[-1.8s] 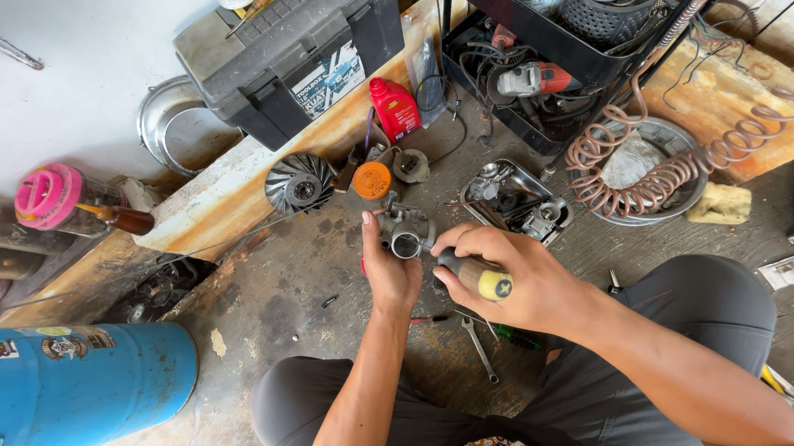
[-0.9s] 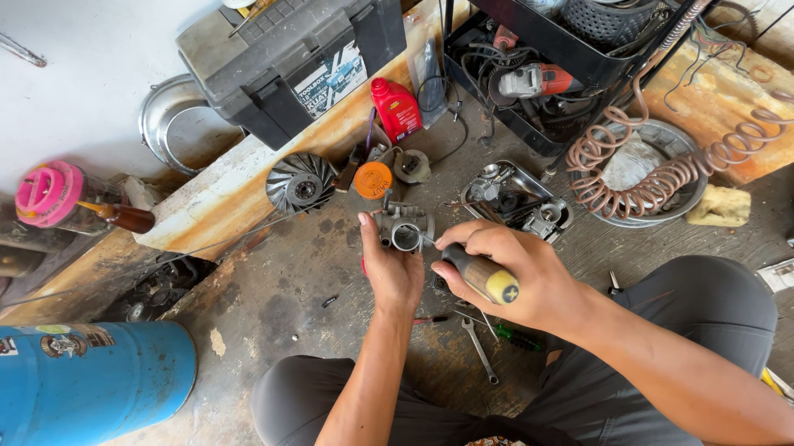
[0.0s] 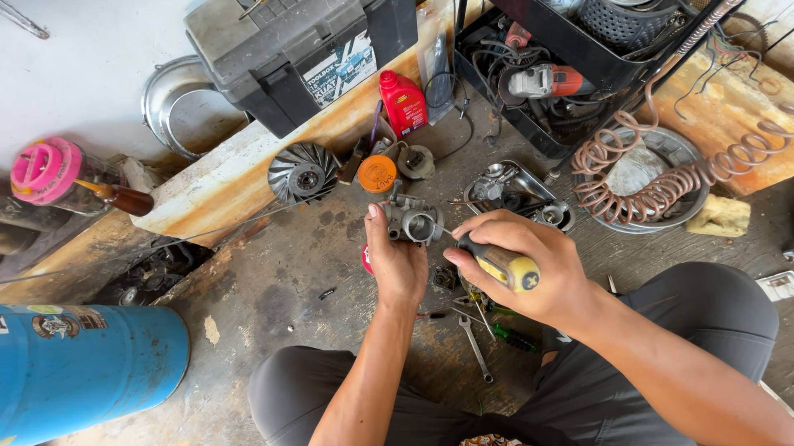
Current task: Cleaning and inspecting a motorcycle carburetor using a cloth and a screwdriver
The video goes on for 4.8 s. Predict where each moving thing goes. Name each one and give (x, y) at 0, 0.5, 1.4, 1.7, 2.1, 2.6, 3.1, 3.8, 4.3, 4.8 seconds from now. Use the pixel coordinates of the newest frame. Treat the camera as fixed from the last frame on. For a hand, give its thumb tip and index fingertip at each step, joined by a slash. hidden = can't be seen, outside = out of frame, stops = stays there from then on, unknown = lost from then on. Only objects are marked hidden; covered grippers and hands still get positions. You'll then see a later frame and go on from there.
grey metal carburetor body: (413, 221) (415, 222) (418, 223) (418, 223) (414, 221) (415, 216) (395, 225) (396, 227) (411, 231) (411, 231)
long screwdriver with yellow and black handle: (491, 260) (491, 260) (502, 266) (504, 267) (623, 306) (699, 201) (467, 278) (486, 276) (479, 279) (497, 285)
left hand: (367, 210)/(388, 209) (369, 211)/(388, 210) (373, 211)/(388, 207) (372, 212)/(387, 206) (371, 213)/(387, 201) (378, 199)/(393, 190) (340, 201)/(395, 200) (339, 200)/(401, 202) (351, 221)/(388, 199) (349, 221)/(387, 198)
right hand: (457, 254)/(474, 241) (457, 255)/(477, 245) (456, 252)/(488, 251) (458, 254)/(492, 253) (554, 284)/(555, 293) (638, 172)/(670, 163) (478, 268)/(428, 245) (472, 254)/(437, 240) (451, 267)/(448, 249) (466, 266)/(452, 259)

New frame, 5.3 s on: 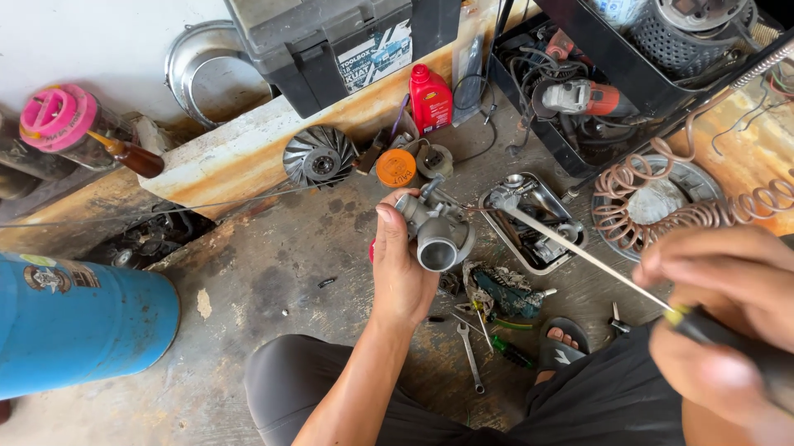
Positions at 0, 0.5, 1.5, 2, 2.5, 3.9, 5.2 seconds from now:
long screwdriver with yellow and black handle: (707, 332) (609, 392) (542, 347) (541, 352) (538, 346) (688, 405) (513, 299)
right hand: (704, 345)/(683, 260) (544, 372)/(546, 341) (498, 328)/(501, 301) (496, 329)/(502, 303) (492, 322)/(499, 296) (670, 399)/(668, 382) (492, 275)/(488, 265)

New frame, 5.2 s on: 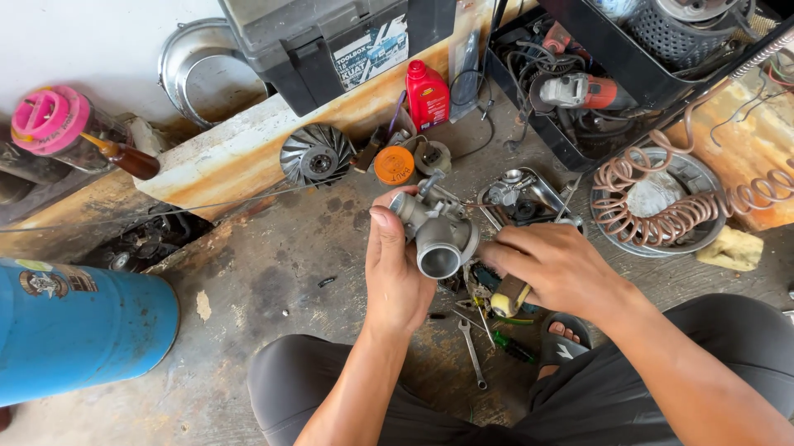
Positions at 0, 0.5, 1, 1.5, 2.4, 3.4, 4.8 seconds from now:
grey metal carburetor body: (435, 232) (435, 243) (432, 243) (452, 241) (442, 238) (460, 235) (489, 226)
long screwdriver with yellow and black handle: (512, 290) (507, 293) (516, 354) (456, 321) (548, 347) (510, 271) (570, 249)
left hand: (373, 211)/(414, 189) (372, 225)/(414, 198) (373, 235)/(411, 205) (418, 245)/(435, 214) (380, 229)/(422, 211) (405, 217)/(451, 212) (493, 243)/(469, 232)
right hand: (491, 266)/(486, 256) (485, 261)/(472, 257) (479, 307)/(460, 296) (454, 309)/(467, 302) (501, 300)/(519, 310) (475, 266)/(486, 210) (532, 231)/(523, 186)

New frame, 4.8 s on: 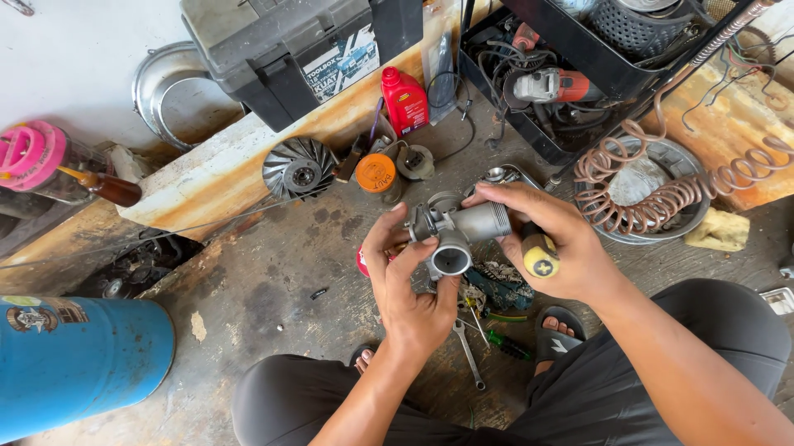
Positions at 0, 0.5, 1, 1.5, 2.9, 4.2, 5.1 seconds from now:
grey metal carburetor body: (455, 230) (458, 235) (468, 243) (466, 244) (458, 241) (459, 250) (461, 255)
long screwdriver with yellow and black handle: (536, 248) (548, 250) (534, 269) (537, 259) (538, 234) (505, 225) (505, 225)
left hand: (461, 247)/(435, 238) (448, 251)/(455, 260) (450, 257)/(469, 267) (448, 258)/(465, 266) (457, 254)/(420, 241) (485, 272)/(415, 214) (485, 272)/(425, 218)
right hand: (499, 232)/(485, 189) (501, 243)/(507, 238) (485, 277)/(460, 247) (489, 268)/(471, 246) (487, 245)/(502, 231) (469, 250)/(465, 248) (481, 264)/(457, 217)

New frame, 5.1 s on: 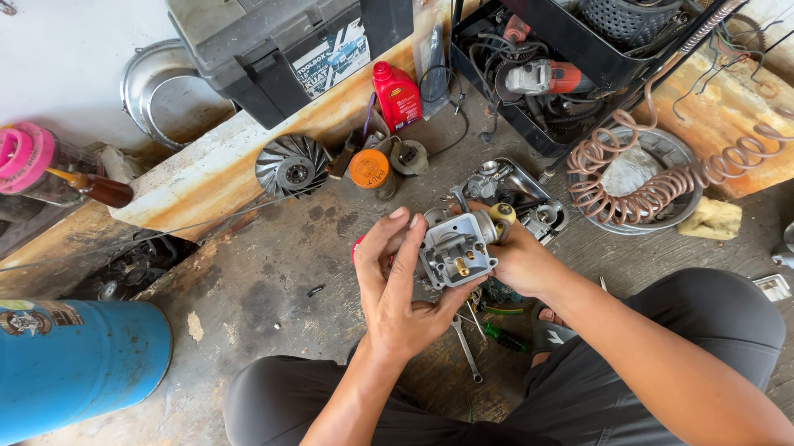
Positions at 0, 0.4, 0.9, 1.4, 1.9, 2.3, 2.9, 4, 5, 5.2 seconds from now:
grey metal carburetor body: (457, 249) (458, 249) (448, 239) (450, 241) (451, 233) (455, 239) (481, 230) (505, 252) (495, 253) (459, 238)
long screwdriver with yellow and black handle: (501, 218) (501, 218) (518, 206) (516, 217) (519, 215) (523, 226) (546, 205) (530, 201) (542, 200) (513, 193)
left hand: (480, 266)/(418, 212) (481, 266)/(427, 216) (469, 262)/(414, 210) (470, 262)/(418, 213) (441, 252)/(421, 194) (434, 256)/(428, 200) (387, 228)/(364, 181) (497, 290)/(483, 245) (487, 293)/(474, 235) (472, 271)/(441, 222)
right hand: (478, 258)/(453, 212) (463, 241)/(444, 229) (482, 220)/(459, 205) (487, 224)/(455, 217) (479, 222)/(463, 202) (480, 233)/(463, 212) (526, 202)/(484, 219) (546, 227)/(468, 216) (531, 220)/(472, 210) (499, 198)/(462, 193)

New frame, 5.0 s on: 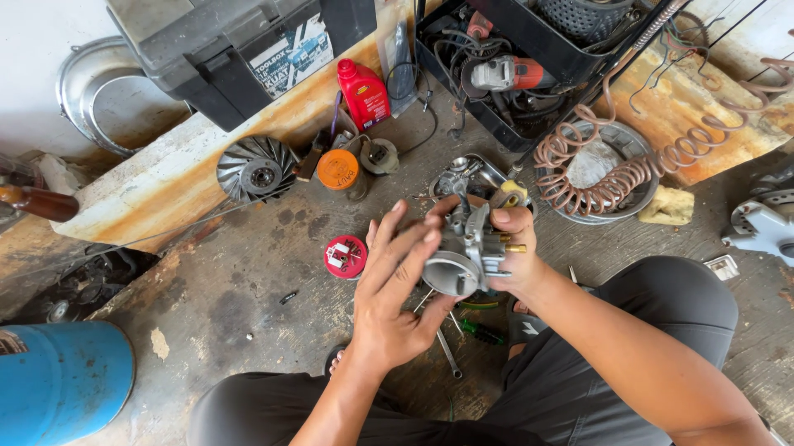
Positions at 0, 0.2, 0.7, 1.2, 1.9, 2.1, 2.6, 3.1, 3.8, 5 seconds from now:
grey metal carburetor body: (466, 251) (431, 237) (350, 242) (350, 221) (434, 118) (443, 99) (453, 218) (420, 268) (419, 248) (401, 253)
long screwdriver with yellow and black handle: (506, 198) (479, 190) (406, 317) (404, 369) stops
dark teal patterned cloth: (469, 284) (469, 284) (469, 284) (431, 275) (422, 350) (518, 396) (584, 237) (445, 260) (476, 228) (444, 264)
left hand: (460, 292)/(443, 235) (445, 270)/(411, 222) (378, 249)/(338, 238) (379, 233)/(331, 217) (435, 143)/(417, 113) (444, 125)/(428, 99) (463, 242)/(434, 212) (439, 283)/(417, 248) (429, 271)/(412, 243) (411, 269)/(390, 265)
right hand: (501, 216)/(443, 208) (470, 195)/(433, 190) (402, 334)/(416, 327) (454, 275)/(476, 260) (435, 306)/(432, 278) (479, 291)/(471, 284) (561, 190)/(567, 177) (462, 262)/(433, 237) (511, 179)/(499, 174) (446, 287)/(460, 256)

